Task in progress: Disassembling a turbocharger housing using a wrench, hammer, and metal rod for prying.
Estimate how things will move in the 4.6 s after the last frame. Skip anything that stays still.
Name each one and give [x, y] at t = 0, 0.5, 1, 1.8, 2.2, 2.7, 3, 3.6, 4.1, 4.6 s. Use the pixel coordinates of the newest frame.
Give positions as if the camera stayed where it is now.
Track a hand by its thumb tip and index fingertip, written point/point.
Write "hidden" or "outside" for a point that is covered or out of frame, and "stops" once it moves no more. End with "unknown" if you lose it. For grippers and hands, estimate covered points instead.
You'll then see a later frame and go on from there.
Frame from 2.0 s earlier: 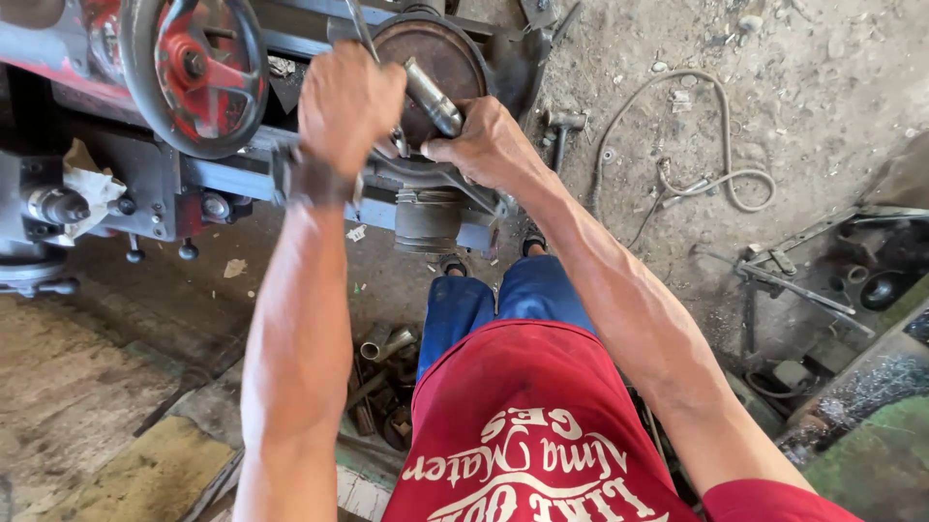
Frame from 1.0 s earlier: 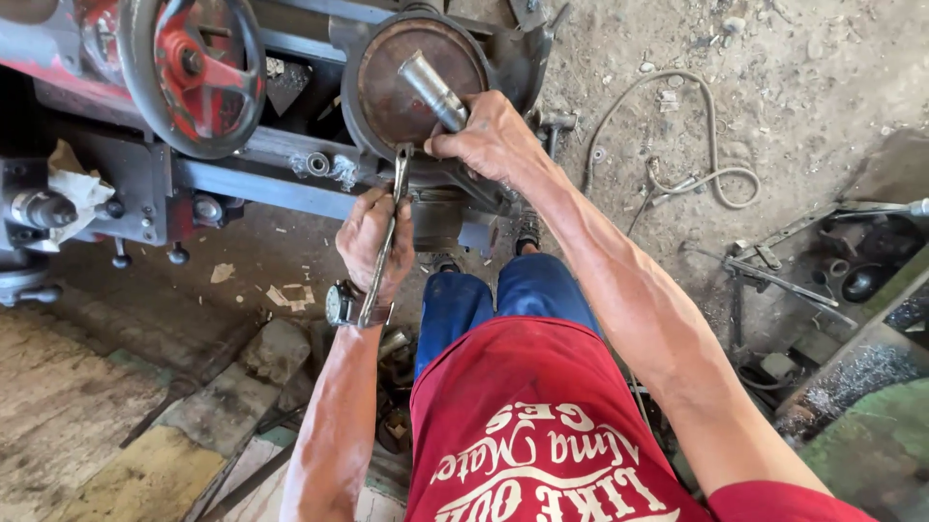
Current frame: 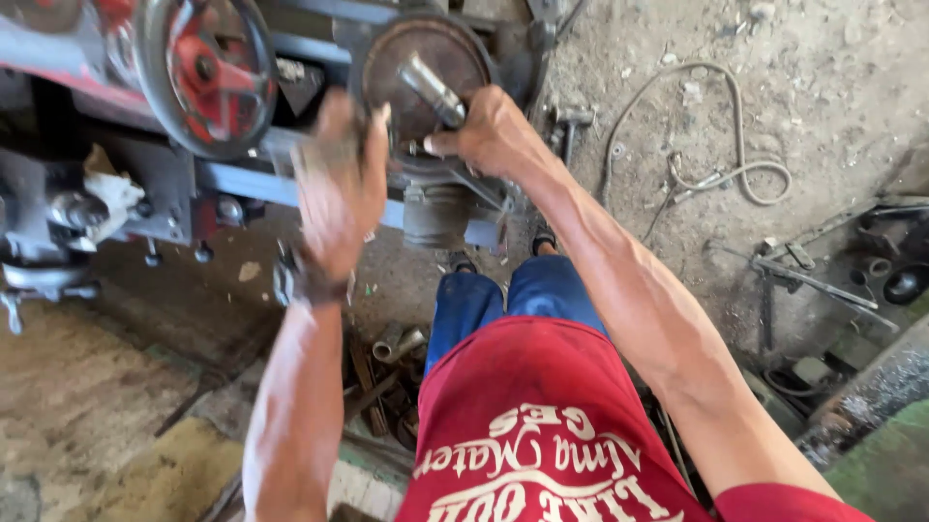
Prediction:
adjustable steel wrench: [356, 145] [381, 244] [382, 191] [370, 245] [383, 240] [325, 44] [362, 241] [381, 240] [381, 241] [362, 150]
left hand: [379, 127]/[371, 123] [400, 205]/[391, 207] [397, 153]/[388, 157] [395, 200]/[384, 210] [402, 207]/[390, 212] [354, 67]/[349, 72] [385, 197]/[380, 207] [397, 206]/[389, 204] [399, 200]/[394, 204] [400, 133]/[392, 158]

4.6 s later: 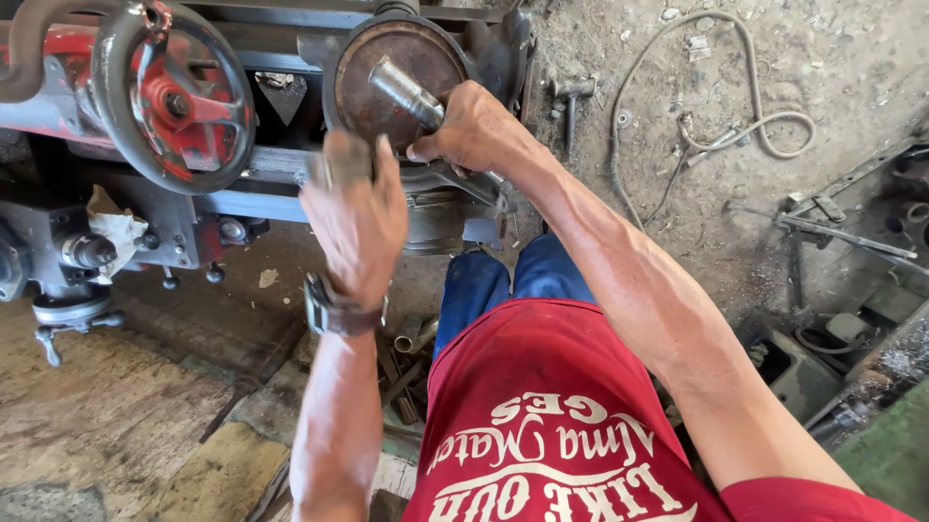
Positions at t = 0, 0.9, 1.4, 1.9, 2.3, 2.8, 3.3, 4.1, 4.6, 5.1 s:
adjustable steel wrench: [348, 162] [349, 261] [375, 254] [348, 92] [325, 173] [402, 254] [393, 257] [381, 205] [391, 182] [388, 253]
left hand: [384, 143]/[380, 167] [374, 213]/[368, 212] [392, 227]/[383, 221] [393, 126]/[371, 127] [357, 134]/[335, 125] [415, 239]/[409, 213] [386, 220]/[362, 187] [394, 201]/[364, 188] [401, 196]/[377, 176] [398, 195]/[378, 177]

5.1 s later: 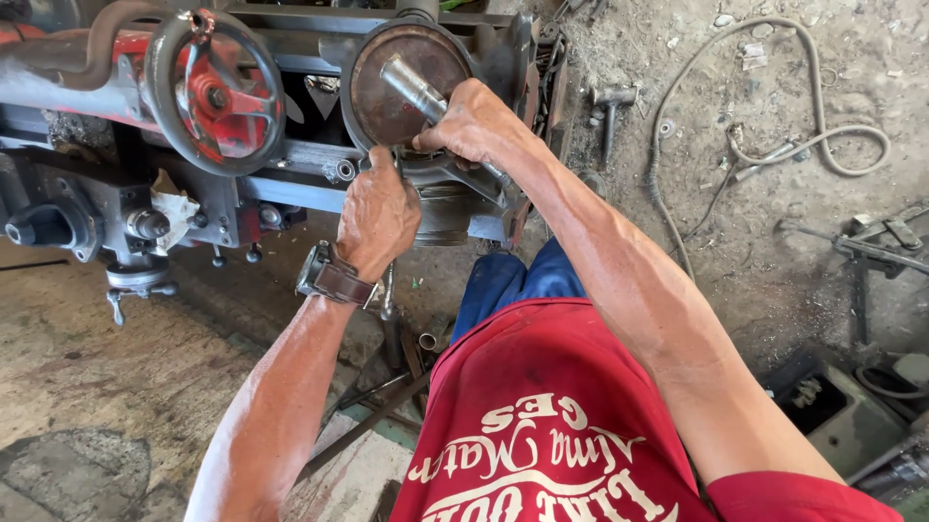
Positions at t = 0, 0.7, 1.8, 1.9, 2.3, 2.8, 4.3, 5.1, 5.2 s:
adjustable steel wrench: [392, 239] [312, 120] [379, 235] [379, 234] [375, 219] [369, 47] [187, 181] stops
thick cylindrical metal rod: [418, 93] [433, 93] [441, 133] [440, 132] [439, 132] [441, 124] [460, 112] [456, 107] [461, 100]
left hand: [404, 185]/[387, 168] [388, 135]/[365, 150] [398, 181]/[387, 172] [402, 183]/[386, 170] [407, 170]/[384, 181] [371, 106]/[384, 113] [286, 187]/[277, 182] [430, 156]/[419, 135] [431, 151]/[420, 143]
right hand: [415, 149]/[447, 143] [436, 147]/[449, 139] [453, 160]/[459, 145] [453, 160]/[459, 145] [453, 159]/[461, 146] [450, 152]/[458, 142] [444, 146]/[461, 132] [440, 142]/[453, 135] [446, 137]/[460, 132]

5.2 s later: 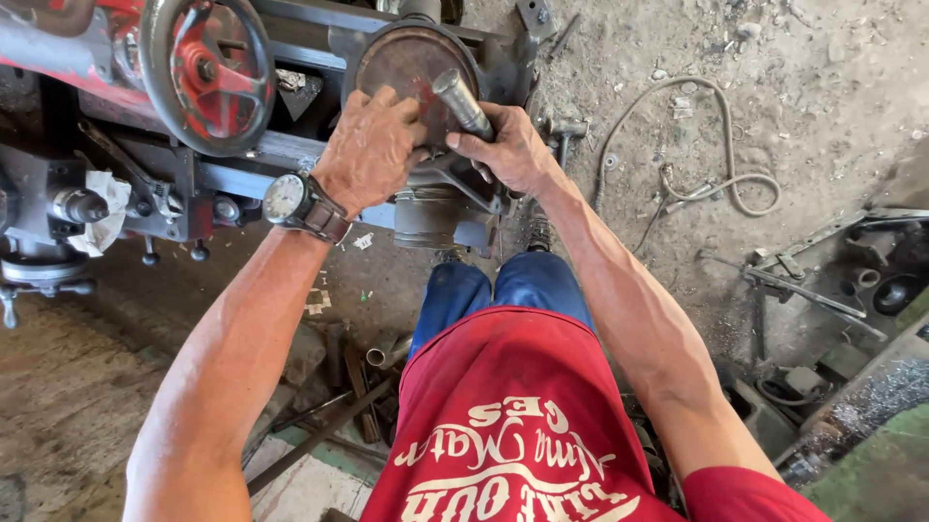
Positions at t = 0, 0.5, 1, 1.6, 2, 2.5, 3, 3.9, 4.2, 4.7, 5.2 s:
thick cylindrical metal rod: [466, 107] [464, 115] [446, 125] [444, 127] [443, 135] [442, 133] [442, 134] [355, 119] [382, 132] [399, 141] [413, 134]
left hand: [424, 155]/[412, 146] [424, 152]/[412, 142] [426, 152]/[415, 140] [422, 152]/[414, 132] [425, 153]/[405, 139] [424, 151]/[404, 138] [422, 152]/[403, 142] [408, 134]/[380, 130] [424, 145]/[392, 132] [438, 142]/[405, 133] [461, 138]/[430, 119]
right hand: [451, 141]/[461, 138] [454, 160]/[462, 137] [437, 160]/[444, 142] [439, 158]/[448, 147] [441, 162]/[456, 151] [432, 161]/[448, 151] [438, 163]/[452, 152] [446, 176]/[443, 122] stops

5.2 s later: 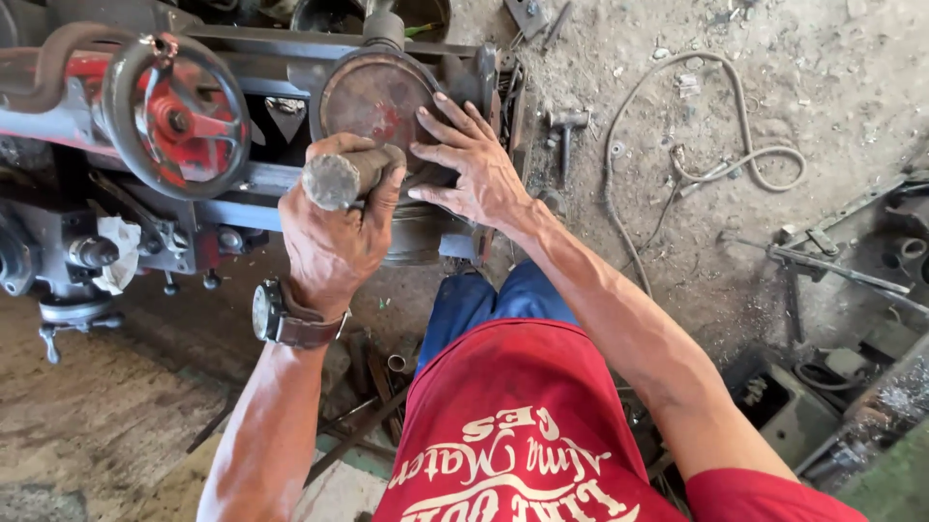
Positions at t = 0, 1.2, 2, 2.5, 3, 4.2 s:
thick cylindrical metal rod: [353, 174] [357, 183] [330, 165] [357, 221] [274, 224] [347, 11]
left hand: [401, 172]/[369, 156] [404, 172]/[390, 166] [386, 162]/[352, 143] [331, 186]/[347, 240] [346, 216]/[324, 187] [391, 30]/[350, 9]
right hand: [413, 197]/[410, 152] [406, 189]/[408, 153] [404, 192]/[438, 102] [368, 289]/[372, 222] [365, 220]/[350, 156] [414, 191]/[428, 127]

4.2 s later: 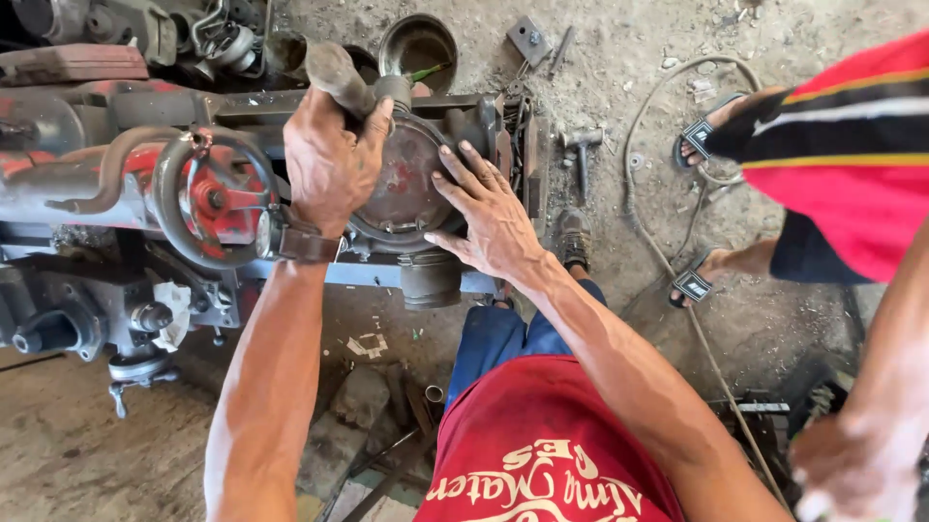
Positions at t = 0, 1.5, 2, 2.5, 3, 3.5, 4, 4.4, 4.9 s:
thick cylindrical metal rod: [348, 87] [324, 154] [341, 102] [409, 112] [413, 127] [367, 154] [353, 263] [361, 328] [351, 460]
white cigarette: hidden hidden hidden hidden hidden hidden [742, 99] [435, 235] [197, 340]
left hand: [389, 97]/[351, 84] [362, 148]/[339, 145] [389, 113]/[356, 124] [443, 128]/[418, 102] [443, 159]/[409, 146] [385, 190]/[352, 183] [373, 287]/[355, 285] [378, 353]/[366, 361] [363, 465]/[373, 483]
right hand: [427, 236]/[435, 174] [433, 240]/[436, 181] [430, 236]/[436, 178] [431, 241]/[479, 147] [453, 237]/[490, 155] [782, 158]/[801, 131] [802, 104]/[816, 96] [697, 87]/[663, 91] [194, 320]/[200, 314]

